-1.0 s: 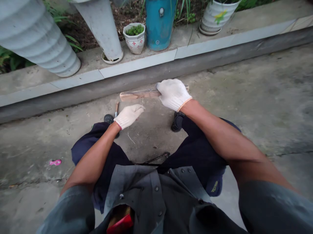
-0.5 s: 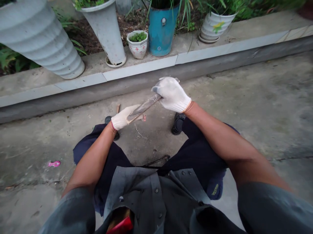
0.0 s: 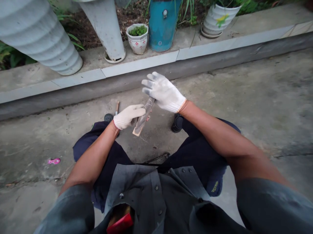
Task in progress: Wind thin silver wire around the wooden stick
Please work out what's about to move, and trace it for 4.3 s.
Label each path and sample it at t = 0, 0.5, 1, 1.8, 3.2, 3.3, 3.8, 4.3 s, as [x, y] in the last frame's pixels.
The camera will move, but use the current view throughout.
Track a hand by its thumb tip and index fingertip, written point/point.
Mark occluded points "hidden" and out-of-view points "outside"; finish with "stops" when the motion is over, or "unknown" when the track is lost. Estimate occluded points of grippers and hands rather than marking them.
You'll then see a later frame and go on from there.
wooden stick: [148, 108] [138, 89] [153, 98] [158, 94] [159, 119] [157, 121] [153, 96] [166, 106]
thin silver wire: [146, 112] [143, 100] [148, 101] [154, 98] [152, 115] [151, 114] [148, 98] hidden
left hand: [147, 111]/[148, 113] [148, 104]/[146, 104] [146, 108]/[146, 110] [148, 110]/[150, 113] [144, 109]/[140, 115] stops
right hand: [152, 97]/[142, 94] [144, 114]/[147, 113] [161, 97]/[161, 97] [170, 96]/[169, 94] [170, 109]/[169, 109] [170, 111]/[168, 112] [166, 99]/[167, 96] [178, 102]/[178, 102]

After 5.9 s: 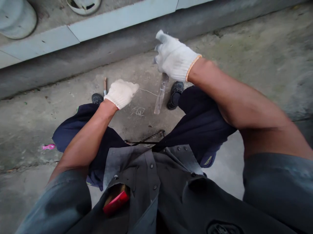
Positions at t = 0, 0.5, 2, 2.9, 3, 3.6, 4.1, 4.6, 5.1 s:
wooden stick: [163, 84] [132, 76] [127, 68] hidden hidden hidden hidden hidden hidden
thin silver wire: [149, 92] [134, 78] [134, 67] hidden hidden hidden hidden hidden hidden
left hand: [130, 91]/[134, 92] [135, 86]/[137, 87] [136, 79]/[136, 84] unknown
right hand: [155, 68]/[165, 74] [151, 85]/[154, 82] [153, 80]/[153, 75] unknown

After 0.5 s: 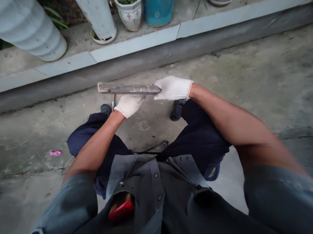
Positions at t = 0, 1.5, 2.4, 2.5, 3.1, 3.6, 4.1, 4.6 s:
wooden stick: [139, 90] [136, 84] outside hidden hidden hidden hidden hidden
thin silver wire: [141, 92] [142, 83] outside outside hidden hidden hidden outside
left hand: [142, 98]/[143, 99] [143, 93]/[143, 97] outside unknown

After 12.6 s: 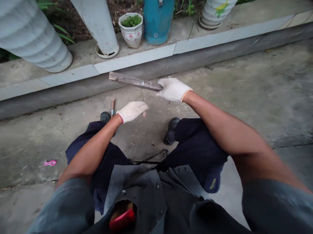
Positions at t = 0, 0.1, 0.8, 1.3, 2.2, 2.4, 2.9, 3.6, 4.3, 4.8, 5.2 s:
wooden stick: [142, 83] [145, 78] [152, 105] [139, 90] [149, 112] [144, 104] [145, 85] [146, 113] [151, 86] [152, 112] [137, 82]
thin silver wire: [143, 88] [145, 84] [143, 105] [144, 107] [144, 112] [143, 104] [142, 91] [143, 112] [145, 89] [145, 109] [138, 84]
left hand: [147, 106]/[144, 115] [147, 106]/[144, 115] [134, 100]/[134, 103] unknown
right hand: [159, 93]/[159, 92] [161, 88]/[160, 87] [162, 96]/[162, 96] [158, 97]/[157, 96] [164, 103]/[161, 105] [161, 107]/[161, 105] [164, 89]/[161, 88] [165, 104]/[161, 106] [164, 85]/[164, 85] [165, 102]/[164, 103] [154, 96]/[157, 94]

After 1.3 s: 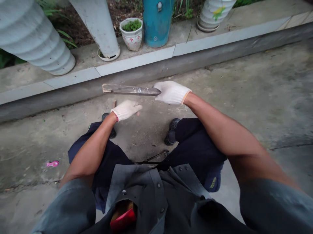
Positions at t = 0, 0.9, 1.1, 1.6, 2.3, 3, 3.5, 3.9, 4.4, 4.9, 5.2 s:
wooden stick: [139, 91] [149, 112] [145, 105] [146, 86] [146, 113] [151, 87] [152, 112] [138, 83] [149, 84] [151, 112] [144, 105]
thin silver wire: [144, 108] [145, 112] [143, 105] [143, 91] [144, 112] [145, 90] [146, 110] [138, 85] [143, 87] [144, 113] [143, 105]
right hand: [158, 97]/[157, 96] [164, 103]/[161, 106] [161, 107]/[161, 105] [164, 90]/[161, 89] [165, 104]/[161, 106] [164, 86]/[164, 86] [165, 102]/[164, 103] [154, 96]/[157, 95] [159, 85]/[162, 86] [159, 98]/[158, 98] [159, 107]/[159, 106]

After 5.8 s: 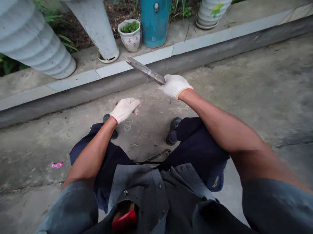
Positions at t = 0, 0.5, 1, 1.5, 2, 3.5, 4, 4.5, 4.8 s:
wooden stick: [152, 73] [153, 110] [141, 87] [155, 93] [142, 102] [140, 80] [155, 98] [143, 100] [148, 84]
thin silver wire: [148, 75] [148, 113] [142, 88] [150, 96] [141, 102] [138, 83] [149, 102] [142, 101] [146, 90]
left hand: [139, 102]/[139, 109] [135, 103]/[135, 108] [139, 106]/[136, 114] [142, 108]/[141, 114] [138, 102]/[137, 110] [140, 102]/[141, 109] [141, 107]/[137, 115] [143, 105]/[141, 113] [146, 110]/[145, 117]
right hand: [162, 88]/[163, 88] [161, 101]/[162, 101] [158, 99]/[161, 97] [165, 89]/[168, 89] [159, 103]/[158, 101] [155, 93]/[159, 91] [159, 90]/[162, 92] [163, 101]/[160, 102] [168, 88]/[163, 85]

